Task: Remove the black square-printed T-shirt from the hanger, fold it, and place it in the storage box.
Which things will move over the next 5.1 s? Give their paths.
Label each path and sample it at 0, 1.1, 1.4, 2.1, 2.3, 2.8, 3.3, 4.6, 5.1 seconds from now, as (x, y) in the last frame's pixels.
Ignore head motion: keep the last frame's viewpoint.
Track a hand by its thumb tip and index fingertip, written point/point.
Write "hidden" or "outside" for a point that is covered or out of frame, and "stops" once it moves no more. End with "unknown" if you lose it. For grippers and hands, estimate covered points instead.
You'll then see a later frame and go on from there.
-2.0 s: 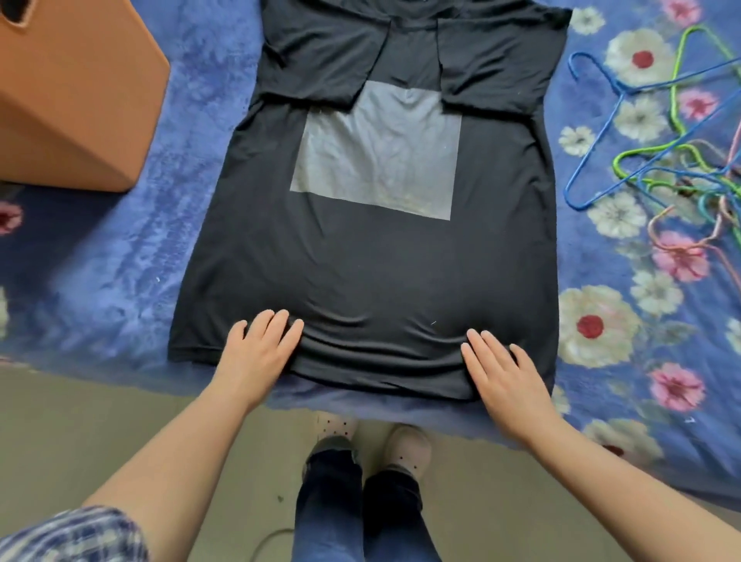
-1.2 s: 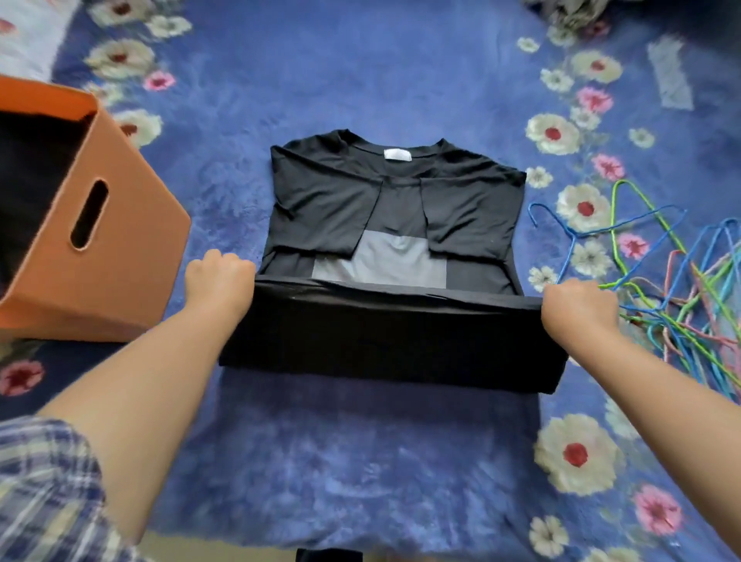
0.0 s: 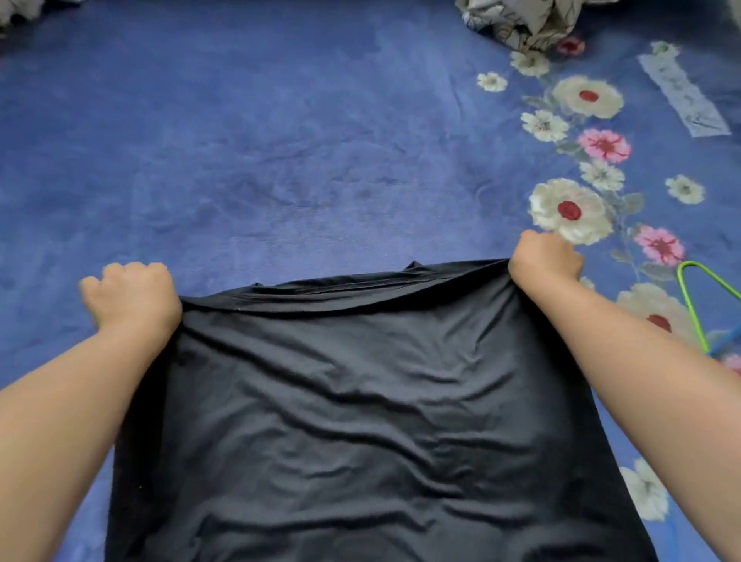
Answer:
black square-printed T-shirt: (370, 423) (378, 438) (386, 441) (419, 447) (378, 454) (286, 431) (283, 419) (264, 434) (260, 444)
left hand: (140, 293)/(146, 285) (389, 348)/(383, 321) (484, 346)/(536, 318) (530, 309)/(523, 303) (460, 291)/(471, 287) (175, 343)/(225, 324) (89, 394)/(168, 345) (168, 447)/(174, 454) (161, 436)/(164, 426)
right hand: (536, 255)/(533, 242) (570, 365)/(586, 344) (565, 486)/(564, 464) (608, 553)/(586, 530) outside outside outside (344, 443)/(363, 385) (344, 417)/(310, 438)

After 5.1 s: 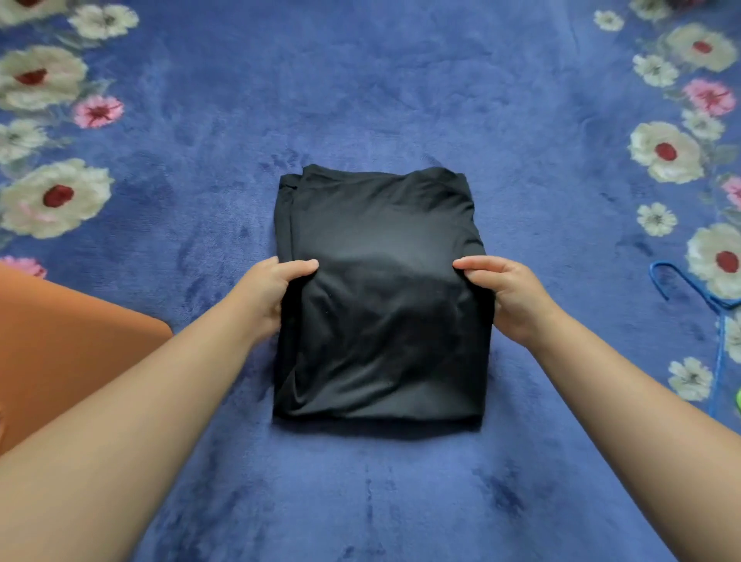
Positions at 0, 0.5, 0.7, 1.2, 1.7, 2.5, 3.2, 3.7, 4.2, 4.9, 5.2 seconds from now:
black square-printed T-shirt: (382, 295) (441, 35) (414, 215) (408, 316) (409, 303) (467, 405) outside hidden outside outside outside
left hand: (322, 267)/(325, 259) (311, 112)/(281, 28) (333, 307)/(297, 297) (346, 300)/(335, 286) (340, 263)/(302, 258) (417, 453)/(382, 443) outside/(428, 460) unknown
right hand: (460, 280)/(449, 276) (574, 104)/(623, 57) (520, 301)/(539, 313) (465, 301)/(476, 289) (482, 263)/(490, 272) (549, 312)/(557, 315) (554, 463)/(511, 477) unknown

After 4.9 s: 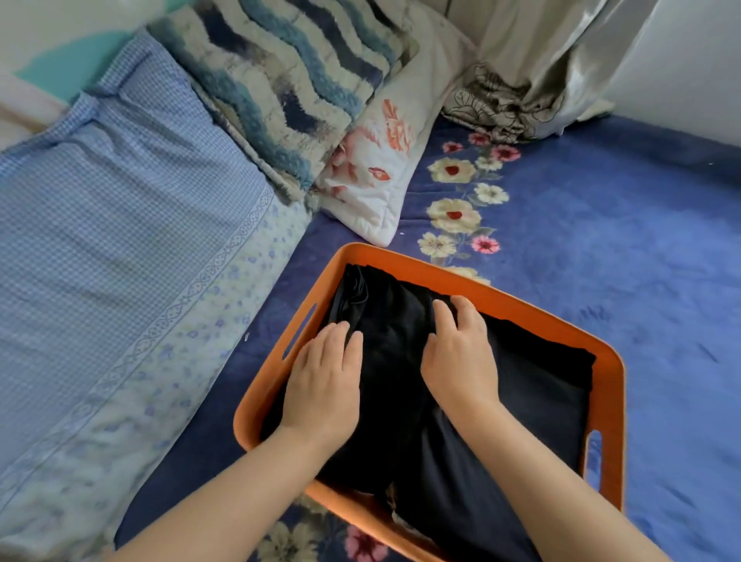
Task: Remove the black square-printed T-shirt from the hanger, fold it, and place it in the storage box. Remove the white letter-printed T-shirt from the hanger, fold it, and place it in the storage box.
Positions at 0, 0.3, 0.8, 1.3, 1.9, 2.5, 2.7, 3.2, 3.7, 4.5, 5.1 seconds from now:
black square-printed T-shirt: (376, 371) (364, 369) (362, 369) (394, 352) stops
left hand: (353, 381)/(354, 333) (398, 415)/(339, 342) (389, 412)/(339, 340) (475, 494)/(465, 456) (439, 492)/(497, 479) (688, 511)/(651, 447) outside unknown
right hand: (433, 341)/(437, 297) (379, 321)/(360, 292) (368, 326)/(355, 302) (479, 355)/(473, 348) (477, 371)/(453, 335) outside outside unknown

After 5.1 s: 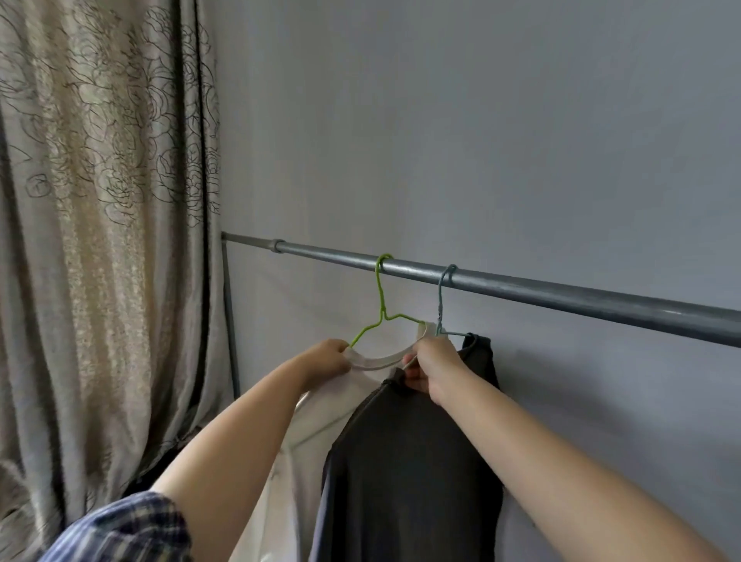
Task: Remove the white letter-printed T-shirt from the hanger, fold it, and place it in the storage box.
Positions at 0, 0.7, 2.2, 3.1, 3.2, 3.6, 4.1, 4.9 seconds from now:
white letter-printed T-shirt: (303, 458) outside hidden hidden hidden hidden hidden hidden
dark gray T-shirt with teal hanger: (415, 469) (353, 553) outside hidden hidden hidden outside outside
lime green hanger: (383, 319) (41, 328) hidden hidden hidden hidden outside outside
left hand: (344, 368)/(353, 367) outside unknown
right hand: (417, 355)/(407, 358) (284, 318)/(278, 339) outside unknown

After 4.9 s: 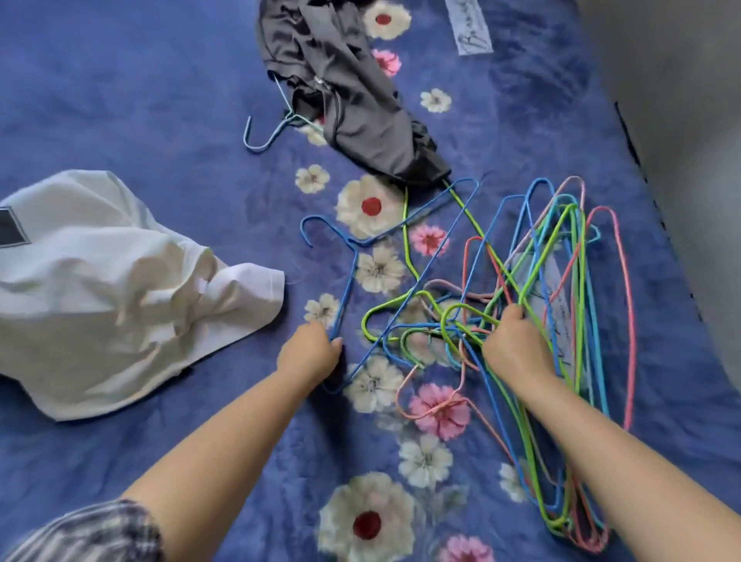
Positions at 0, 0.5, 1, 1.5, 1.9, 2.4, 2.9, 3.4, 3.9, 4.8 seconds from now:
white letter-printed T-shirt: (116, 295) (116, 295) (116, 295) (116, 295) (74, 304) (17, 339) (116, 391) (153, 429) (151, 496) hidden
lime green hanger: (527, 324) (588, 297) (524, 326) (518, 326) stops
blue hanger: (376, 261) (458, 314) (477, 324) (477, 324) (477, 324) (477, 324) (477, 324) (477, 324) (477, 324) hidden
left hand: (336, 336)/(317, 338) (439, 405)/(428, 428) (336, 401)/(335, 404) (91, 347)/(73, 310) (43, 334)/(50, 315) (7, 433)/outside (126, 382)/(163, 369) (254, 433)/(302, 413) (49, 389)/(31, 397) unknown
right hand: (507, 334)/(511, 320) (568, 290)/(555, 266) (471, 340)/(478, 304) (294, 320)/(308, 300) (144, 286)/(175, 304) (179, 328)/(152, 347) (255, 504)/(239, 507) (356, 491)/(366, 493) (354, 435)/(373, 456) unknown

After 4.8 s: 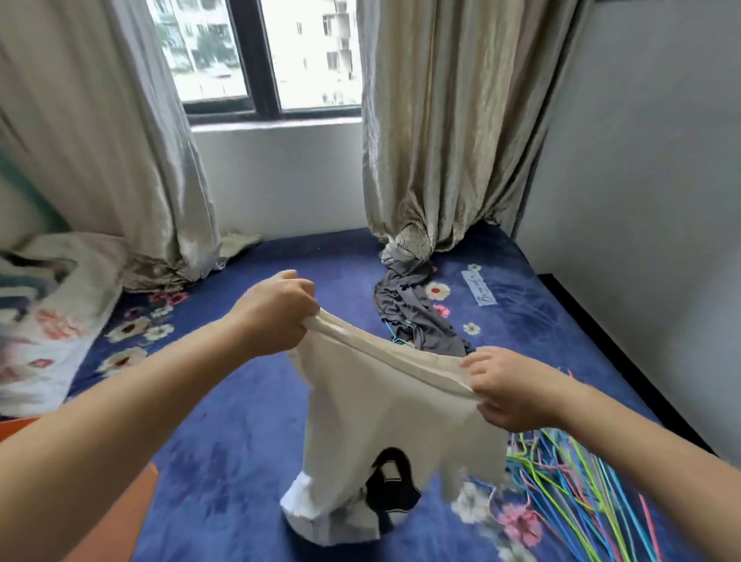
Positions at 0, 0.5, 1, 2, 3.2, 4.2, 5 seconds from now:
white letter-printed T-shirt: (382, 429) (270, 316) (242, 351) (187, 391) outside (285, 434) (301, 486)
left hand: (297, 315)/(303, 323) (45, 78)/(54, 86) outside outside outside (199, 356)/(201, 354) (236, 449)/(229, 435)
right hand: (497, 416)/(503, 409) (398, 40)/(474, 107) (426, 159)/(427, 169) (404, 153)/(419, 163) (443, 371)/(456, 395) (379, 339)/(378, 341) (373, 415)/(392, 402)

